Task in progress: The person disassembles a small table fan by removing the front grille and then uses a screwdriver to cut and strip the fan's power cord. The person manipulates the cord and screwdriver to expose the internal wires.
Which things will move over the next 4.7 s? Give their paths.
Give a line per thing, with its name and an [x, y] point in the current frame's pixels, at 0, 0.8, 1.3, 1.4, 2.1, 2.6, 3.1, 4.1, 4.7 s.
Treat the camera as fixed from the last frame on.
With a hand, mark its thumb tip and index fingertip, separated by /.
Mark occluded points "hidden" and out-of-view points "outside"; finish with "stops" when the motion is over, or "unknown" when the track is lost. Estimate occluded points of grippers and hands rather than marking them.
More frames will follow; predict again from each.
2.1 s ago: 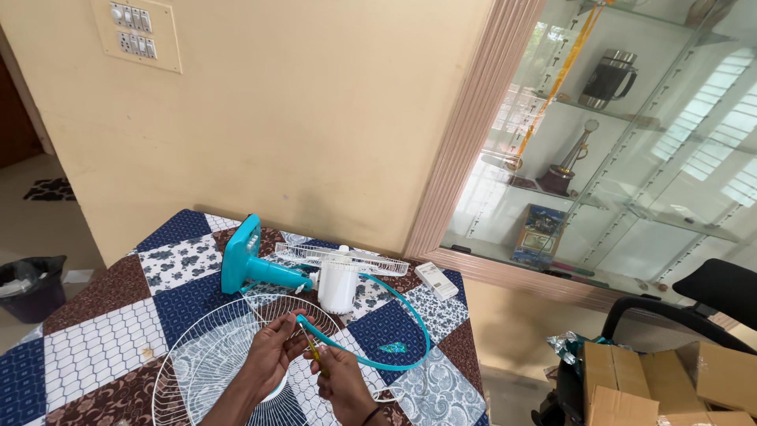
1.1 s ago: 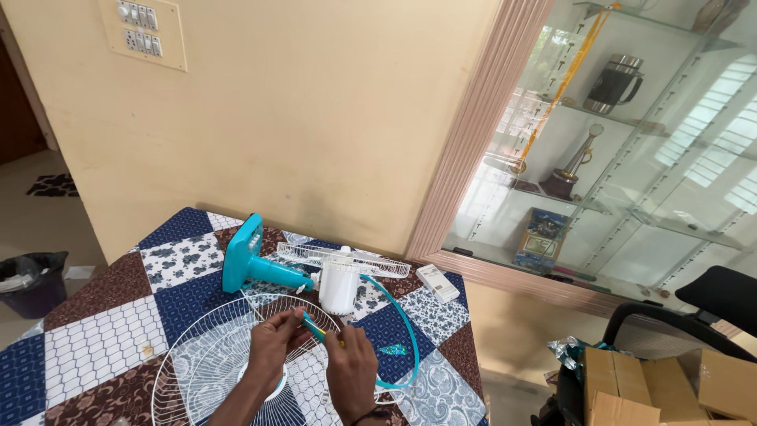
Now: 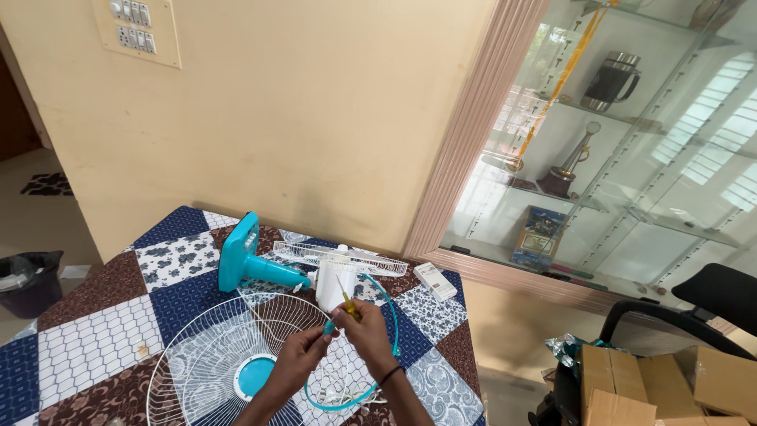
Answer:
teal plastic fan guard ring: [354, 341] [353, 347] [359, 350] [363, 351] [378, 348] [386, 344] [387, 326] [377, 318] [371, 320]
yellow-handled screwdriver: [349, 304] [355, 317] [366, 321] [375, 321] [380, 337] [379, 346] [370, 338] [327, 341] [317, 343]
left hand: [330, 336]/[338, 338] [343, 346]/[340, 359] [350, 343]/[352, 354] [341, 334]/[348, 324] [344, 321]/[347, 304] [346, 324]/[346, 314] [325, 316]/[333, 313] [301, 312]/[312, 307] [294, 313]/[306, 308]
right hand: [335, 311]/[334, 315] [351, 326]/[358, 334] [354, 323]/[358, 340] [362, 321]/[364, 333] [373, 348]/[374, 332] [357, 356]/[367, 342] [362, 345]/[370, 335] [335, 339]/[323, 347] [324, 340]/[314, 347]

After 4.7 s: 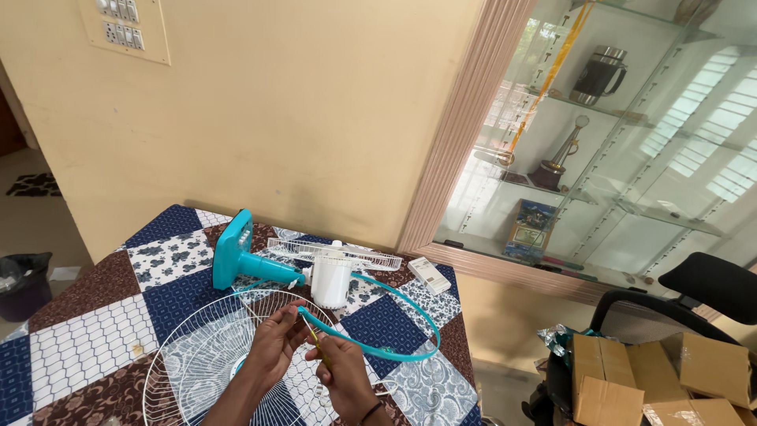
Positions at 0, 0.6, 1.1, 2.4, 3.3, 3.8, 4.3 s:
teal plastic fan guard ring: [368, 315] [373, 333] [371, 318] [372, 323] [374, 322] [377, 326] [367, 317]
yellow-handled screwdriver: [315, 338] [336, 341] [328, 332] [335, 329] [319, 325] [313, 335] [383, 350]
left hand: [291, 309]/[303, 304] [317, 320]/[326, 316] [299, 304]/[310, 300] [306, 307]/[315, 302] [304, 308]/[305, 305] [313, 312]/[317, 305] [292, 311]/[297, 309]
right hand: [322, 335]/[311, 342] [321, 337]/[326, 331] [336, 331]/[326, 340] [337, 340]/[333, 324] [318, 326]/[320, 312] [320, 324]/[325, 325] [368, 358]/[383, 351]

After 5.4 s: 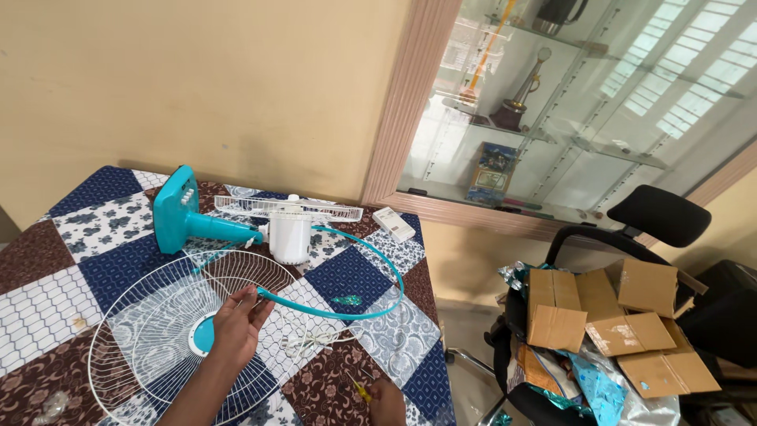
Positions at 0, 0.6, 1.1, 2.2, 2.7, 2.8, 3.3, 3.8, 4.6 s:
teal plastic fan guard ring: [332, 272] [340, 278] [321, 277] [342, 278] [349, 275] [350, 277] [342, 276] [346, 277] [349, 278]
left hand: [251, 292]/[254, 291] [267, 289]/[268, 286] [240, 286]/[242, 283] [284, 281]/[289, 277] [287, 281]/[294, 276] [286, 281]/[292, 276] [281, 277]/[282, 274] [290, 278]/[291, 273] [291, 281]/[294, 281]
right hand: [374, 390]/[372, 385] [297, 310]/[300, 304] [255, 296]/[257, 286] [286, 292]/[294, 286] [292, 291]/[298, 292] [291, 291]/[297, 291] [284, 289]/[292, 285] [294, 287]/[301, 287] [298, 294]/[305, 289]

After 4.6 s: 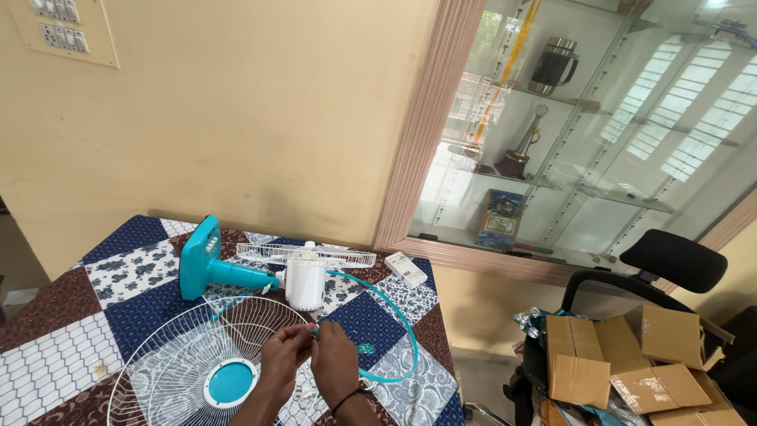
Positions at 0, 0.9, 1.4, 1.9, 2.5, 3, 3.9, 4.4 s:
left hand: [306, 329]/[309, 328] [309, 327]/[307, 325] [308, 323]/[308, 327] [309, 328]/[309, 323] [318, 322]/[325, 316] [320, 323]/[325, 317] [328, 314]/[340, 309] [319, 310]/[335, 313]
right hand: [313, 342]/[320, 337] [316, 344]/[318, 339] [317, 347]/[316, 343] [316, 341]/[320, 344] [326, 330]/[330, 318] [327, 332]/[328, 334] [332, 321]/[333, 314] [331, 326]/[331, 330]

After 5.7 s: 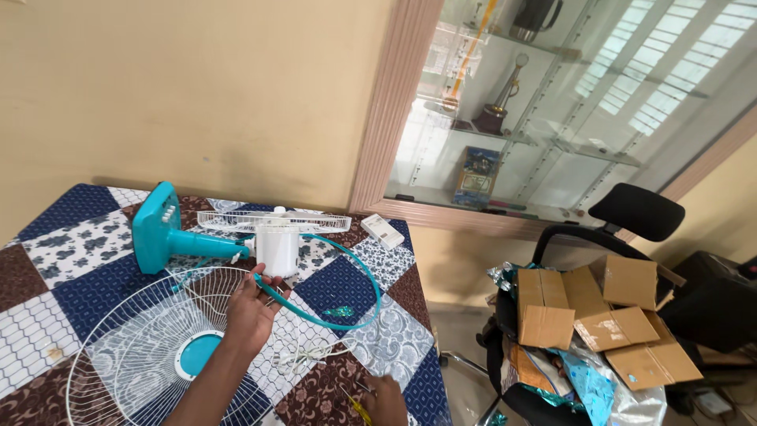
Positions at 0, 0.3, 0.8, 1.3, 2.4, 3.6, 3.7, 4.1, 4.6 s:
teal plastic fan guard ring: [319, 282] [322, 280] [316, 288] [317, 278] [280, 263] [291, 260] stops
yellow-handled screwdriver: [356, 406] [356, 406] [356, 406] [377, 362] [262, 301] [254, 291] [261, 292] [265, 287] [257, 286]
left hand: [248, 274]/[262, 266] [251, 283]/[265, 282] [237, 306]/[251, 305] [238, 296]/[250, 298] [191, 274]/[207, 271] [202, 266]/[216, 265] [208, 267]/[222, 266] [210, 265]/[223, 265] [205, 265]/[217, 262]
right hand: [365, 393]/[365, 375] [364, 423]/[366, 408] [367, 418]/[368, 405] [379, 379]/[382, 369] [267, 310]/[268, 302] [256, 297]/[262, 288] [263, 297]/[269, 288] [267, 289]/[268, 284] [258, 289]/[261, 283]

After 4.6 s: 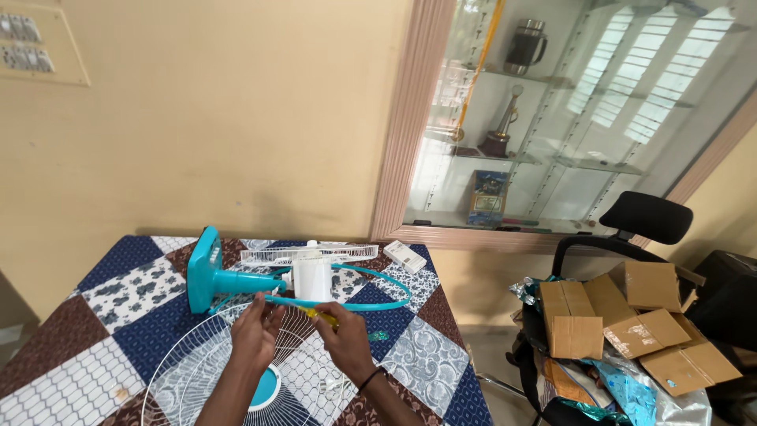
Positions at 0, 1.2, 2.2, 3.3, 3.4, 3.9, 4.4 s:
yellow-handled screwdriver: [313, 314] [304, 316] [304, 317] [301, 312] stops
right hand: [314, 317]/[315, 311] [307, 317]/[304, 314] [302, 321]/[304, 317] [307, 323]/[299, 318] [306, 321]/[305, 312] stops

